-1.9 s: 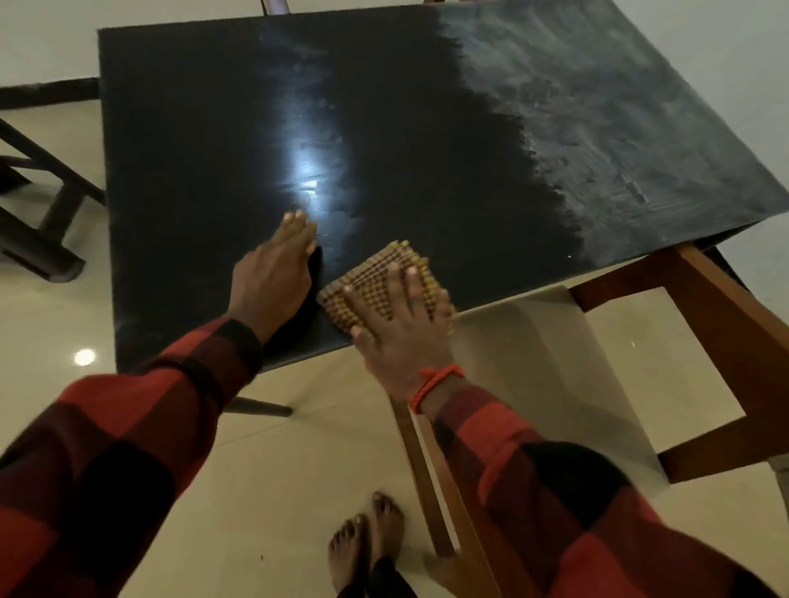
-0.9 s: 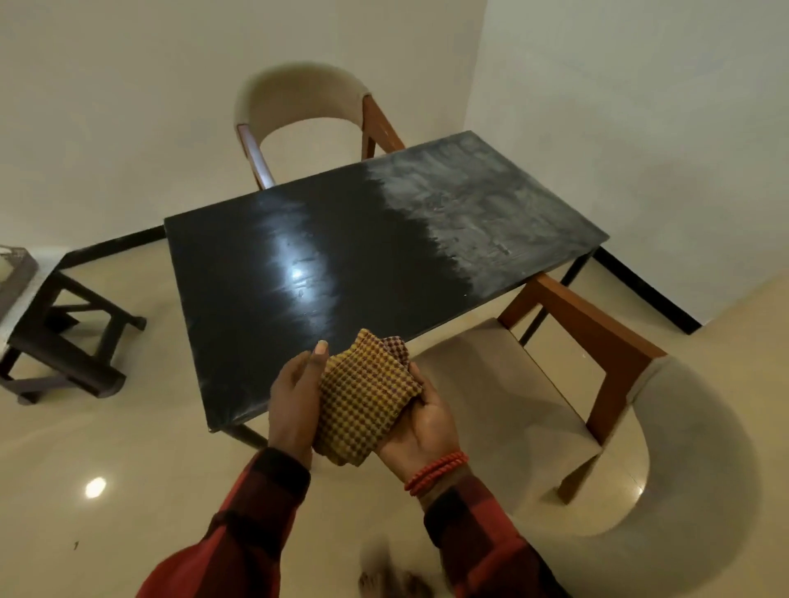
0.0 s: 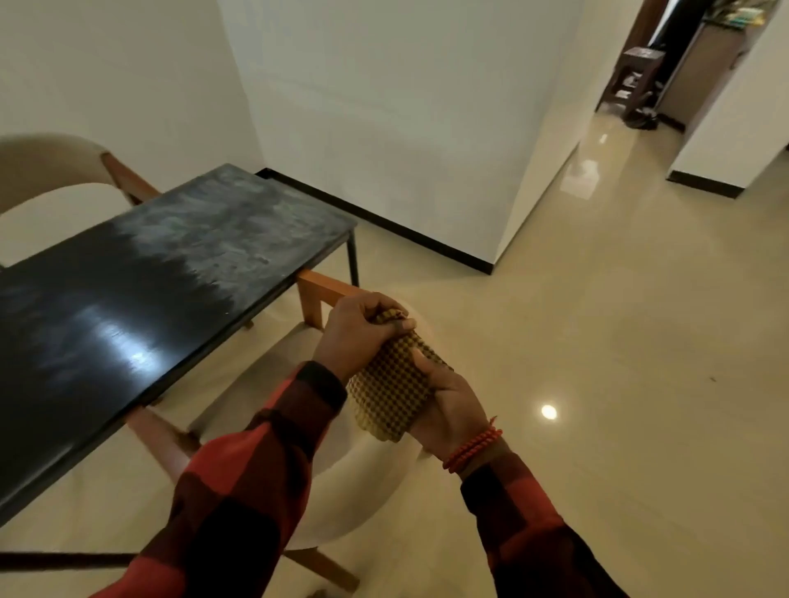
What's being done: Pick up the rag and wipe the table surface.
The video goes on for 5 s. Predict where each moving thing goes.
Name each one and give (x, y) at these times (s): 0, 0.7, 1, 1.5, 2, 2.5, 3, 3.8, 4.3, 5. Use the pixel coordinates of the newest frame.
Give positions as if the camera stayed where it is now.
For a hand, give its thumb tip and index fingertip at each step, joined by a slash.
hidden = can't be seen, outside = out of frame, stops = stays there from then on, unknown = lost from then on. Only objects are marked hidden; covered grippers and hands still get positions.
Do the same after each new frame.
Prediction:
yellow and brown checkered rag: (394, 380) (495, 264) (501, 217) (476, 163) (434, 149) (369, 135) (287, 170) (215, 227) (211, 265) (232, 293)
left hand: (410, 324)/(408, 315) (458, 247)/(464, 255) (475, 204)/(471, 205) (459, 152)/(456, 161) (411, 147)/(415, 154) (358, 137)/(347, 142) (289, 174)/(278, 187) (238, 241)/(232, 249) (242, 284)/(229, 293) (244, 292)/(237, 291)
right hand: (413, 356)/(390, 346) (528, 244)/(504, 246) (528, 195)/(505, 201) (492, 144)/(471, 154) (441, 130)/(427, 135) (370, 120)/(359, 126) (284, 156)/(275, 165) (211, 222)/(202, 228) (238, 275)/(211, 276) (248, 295)/(228, 308)

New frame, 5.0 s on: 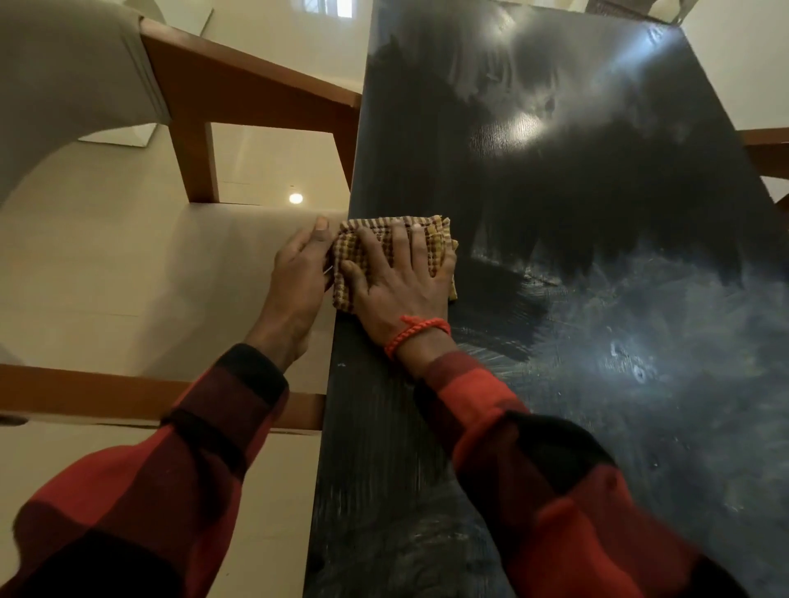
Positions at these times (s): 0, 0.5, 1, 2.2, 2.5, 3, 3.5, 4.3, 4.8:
yellow and brown checkered rag: (394, 260) (558, 267) (492, 256) (521, 283) (406, 320) (566, 335) (518, 341) (552, 382) (440, 362)
left hand: (321, 221)/(348, 228) (330, 253)/(340, 248) (315, 249)/(334, 255) (310, 298)/(330, 299) (340, 310)/(377, 318) (351, 342)/(371, 348) (353, 351)/(363, 328) (337, 418)/(332, 384) (336, 413)/(335, 393)
right hand: (351, 261)/(365, 227) (521, 267)/(537, 232) (451, 252)/(466, 216) (479, 278)/(494, 241) (359, 328)/(375, 280) (522, 332)/(542, 292) (469, 340)/(486, 297) (503, 381)/(524, 333) (390, 365)/(406, 314)

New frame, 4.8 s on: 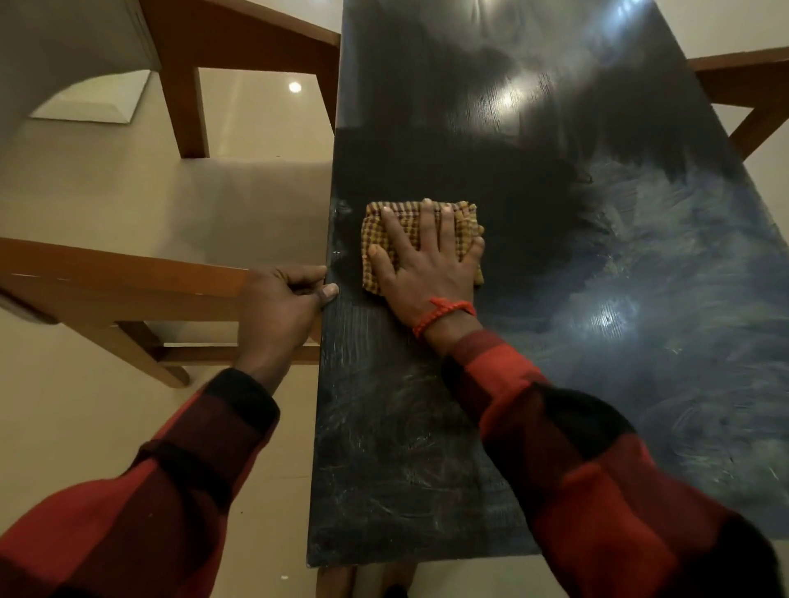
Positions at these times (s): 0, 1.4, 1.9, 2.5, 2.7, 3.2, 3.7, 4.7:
yellow and brown checkered rag: (423, 245) (595, 317) (391, 348) (575, 357) (554, 349) (379, 307) (386, 465) (603, 454)
left hand: (334, 284)/(332, 266) (318, 300)/(337, 308) (297, 281)/(329, 306) (307, 290)/(329, 305) (308, 286)/(332, 306) (245, 305)/(315, 325) (251, 392)/(309, 393) (321, 459)/(321, 442)
right hand: (379, 247)/(391, 207) (553, 312)/(569, 274) (337, 366)/(349, 312) (516, 358)/(548, 311) (494, 347)/(526, 303) (327, 333)/(339, 279) (324, 510)/(342, 434) (540, 463)/(561, 400)

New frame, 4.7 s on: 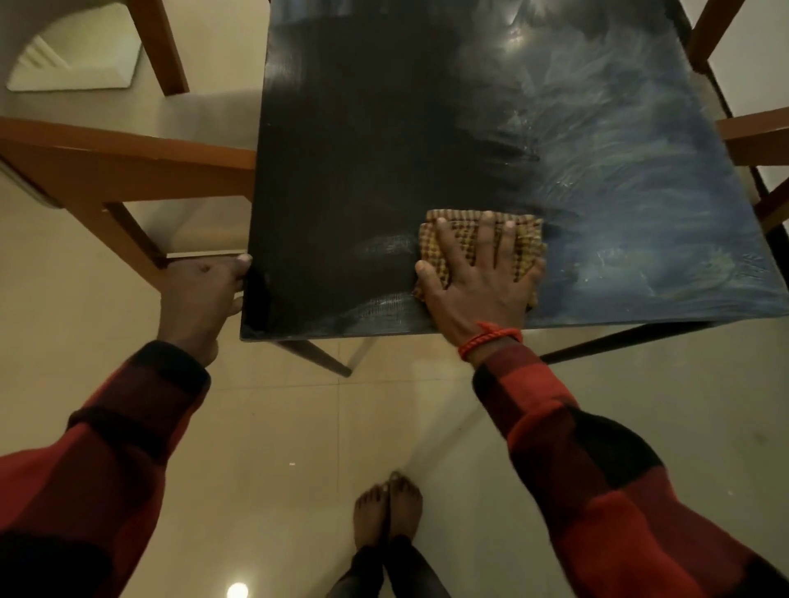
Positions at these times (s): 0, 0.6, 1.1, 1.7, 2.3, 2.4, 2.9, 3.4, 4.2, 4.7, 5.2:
yellow and brown checkered rag: (481, 255) (457, 259) (392, 280) (331, 300) (493, 241) (461, 225) (328, 230) (490, 166) (596, 93) (618, 3) (690, 2)
left hand: (247, 261)/(252, 257) (242, 267)/(256, 266) (235, 253)/(254, 262) (216, 244)/(236, 259) (234, 244)/(238, 248) (235, 244)/(242, 251) (214, 216)/(251, 249) (481, 184)/(475, 216) (610, 84)/(603, 60) outside/(661, 48) (579, 11)/(561, 13)
right hand: (427, 263)/(449, 217) (406, 274)/(426, 225) (324, 300)/(360, 247) (283, 361)/(296, 282) (424, 245)/(465, 206) (396, 232)/(432, 192) (269, 208)/(302, 208) (587, 97)/(486, 126) (614, 119)/(625, 125) unknown

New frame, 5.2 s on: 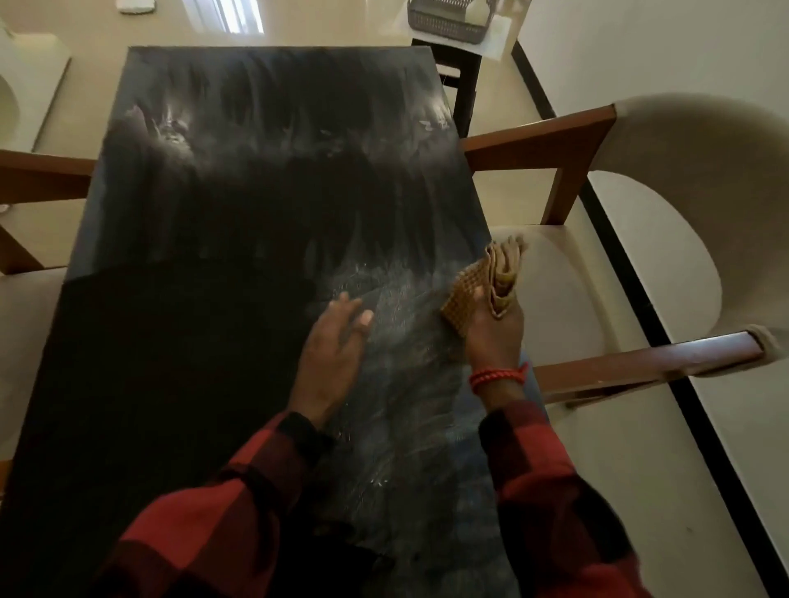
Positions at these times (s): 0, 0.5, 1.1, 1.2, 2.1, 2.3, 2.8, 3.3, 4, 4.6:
yellow and brown checkered rag: (485, 286) (450, 285) (303, 295) (307, 291) (478, 266) (421, 250) (325, 300) (483, 304) (336, 361) (483, 365)
left hand: (367, 316)/(362, 296) (314, 317)/(296, 293) (261, 309)/(253, 286) (259, 311)/(238, 283) (289, 325)/(283, 304) (290, 325)/(284, 304) (284, 345)/(276, 317) (293, 361)/(284, 325) (272, 360)/(279, 333) (290, 418)/(287, 381)
right hand: (475, 286)/(494, 266) (404, 296)/(421, 259) (257, 324)/(259, 289) (266, 312)/(267, 282) (449, 265)/(472, 231) (386, 258)/(402, 224) (290, 321)/(287, 283) (448, 305)/(460, 271) (293, 385)/(296, 340) (446, 372)/(453, 330)

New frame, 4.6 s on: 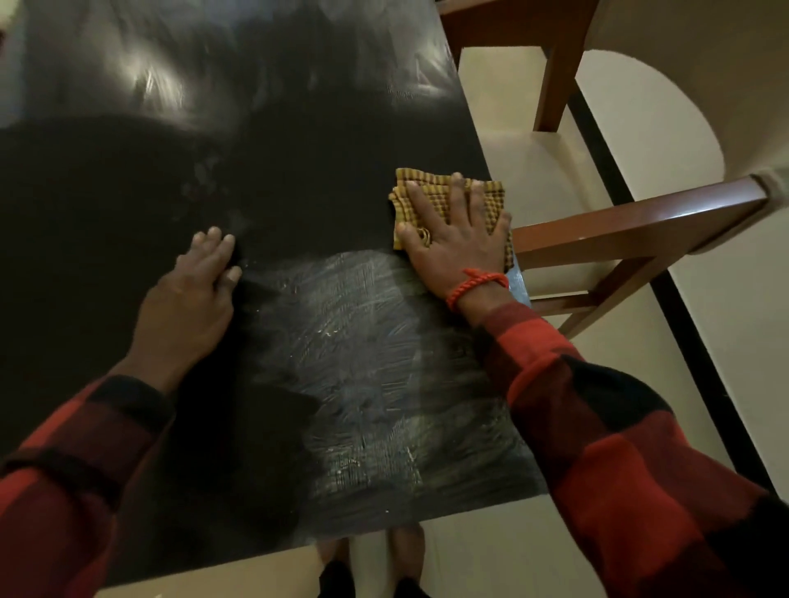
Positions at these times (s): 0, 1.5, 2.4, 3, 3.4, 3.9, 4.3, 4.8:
yellow and brown checkered rag: (450, 217) (481, 268) (430, 305) (482, 236) (496, 317) (409, 374) (346, 428) (501, 410)
left hand: (230, 271)/(227, 234) (241, 344)/(256, 302) (242, 344)/(255, 306) (249, 341)/(261, 306) (265, 366)/(274, 321) (228, 405)/(235, 358) (226, 403)/(238, 360) (220, 405)/(233, 359)
right hand: (407, 224)/(417, 180) (434, 271)/(450, 225) (381, 321)/(389, 269) (440, 247)/(447, 203) (449, 334)/(453, 279) (355, 398)/(358, 339) (298, 477)/(292, 409) (449, 422)/(459, 360)

